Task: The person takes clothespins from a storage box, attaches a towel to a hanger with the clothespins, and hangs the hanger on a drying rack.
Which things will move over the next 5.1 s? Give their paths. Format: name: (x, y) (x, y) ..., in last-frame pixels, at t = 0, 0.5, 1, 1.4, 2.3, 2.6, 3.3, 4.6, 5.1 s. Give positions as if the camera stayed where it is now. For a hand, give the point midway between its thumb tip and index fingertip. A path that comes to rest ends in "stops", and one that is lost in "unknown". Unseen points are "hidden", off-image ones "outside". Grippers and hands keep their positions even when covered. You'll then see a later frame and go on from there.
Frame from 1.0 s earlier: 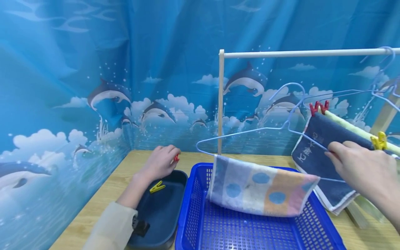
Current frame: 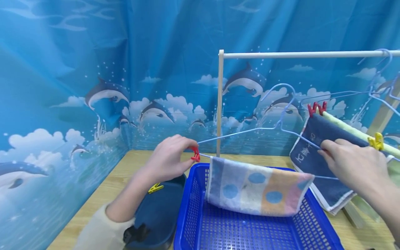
red clothespin: (196, 154) (205, 155) (209, 159) (213, 161) stops
left hand: (196, 156) (206, 158) (210, 159) (212, 160) (213, 159) (216, 159) (199, 160) (158, 164) (160, 170)

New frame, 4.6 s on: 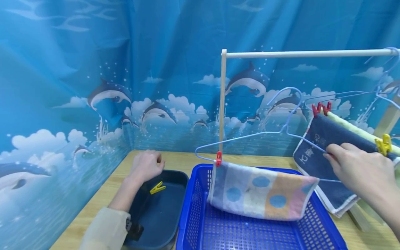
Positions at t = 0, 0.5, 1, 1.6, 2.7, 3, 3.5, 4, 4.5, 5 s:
yellow clothespin: (157, 187) (157, 187) (157, 187) hidden hidden hidden hidden hidden hidden (175, 172)
left hand: (160, 164) (162, 170) (165, 177) (167, 188) (166, 190) (166, 189) (167, 189) (167, 183) (170, 178) (176, 173)

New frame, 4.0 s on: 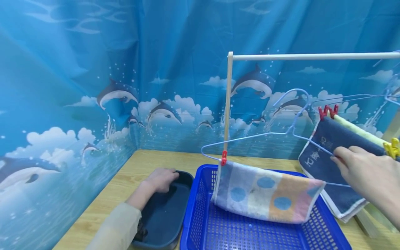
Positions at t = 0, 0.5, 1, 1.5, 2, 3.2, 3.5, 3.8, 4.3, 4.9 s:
light blue wire hanger: (291, 131) (290, 131) (289, 132) (288, 132) (287, 133) (282, 134) stops
yellow clothespin: hidden hidden (180, 172) (181, 171) (188, 174) (234, 171) (240, 177) (253, 171) (268, 173) (286, 163)
left hand: (171, 182) (175, 177) (181, 173) (182, 172) (188, 175) (232, 183) (239, 181) (251, 178) (269, 172) (291, 164)
right hand: (335, 160) (334, 161) (335, 162) (333, 162) (333, 162) (326, 162) stops

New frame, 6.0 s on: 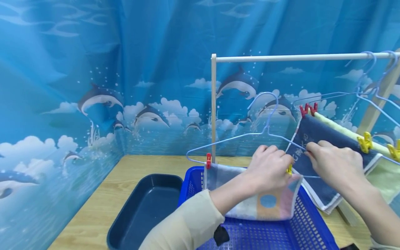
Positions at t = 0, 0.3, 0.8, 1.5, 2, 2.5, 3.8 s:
light blue wire hanger: (266, 131) (267, 131) (268, 132) (267, 133) (266, 132) (268, 130) (295, 116)
striped towel with blue dots: (254, 201) (255, 202) (255, 202) (255, 203) (255, 204) (257, 204) (260, 177)
red clothespin: (208, 160) (209, 161) (209, 160) (207, 163) (207, 161) (209, 156) (226, 136)
yellow clothespin: (289, 169) (294, 169) (294, 171) (295, 173) (295, 175) (293, 172) (311, 166)
left hand: (296, 174) (298, 175) (298, 175) (297, 177) (295, 174) (287, 174) (212, 149)
right hand: (309, 156) (311, 157) (310, 156) (310, 158) (308, 157) (312, 157) (337, 153)

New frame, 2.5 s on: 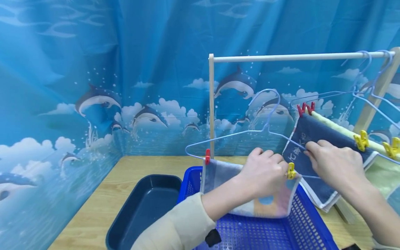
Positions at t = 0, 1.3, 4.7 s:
light blue wire hanger: (266, 129) (292, 116) hidden
striped towel with blue dots: (256, 203) (258, 177) hidden
red clothespin: (208, 156) (224, 136) hidden
yellow clothespin: (291, 171) (308, 165) hidden
left hand: (285, 173) (211, 149) (214, 136)
right hand: (310, 156) (334, 152) unknown

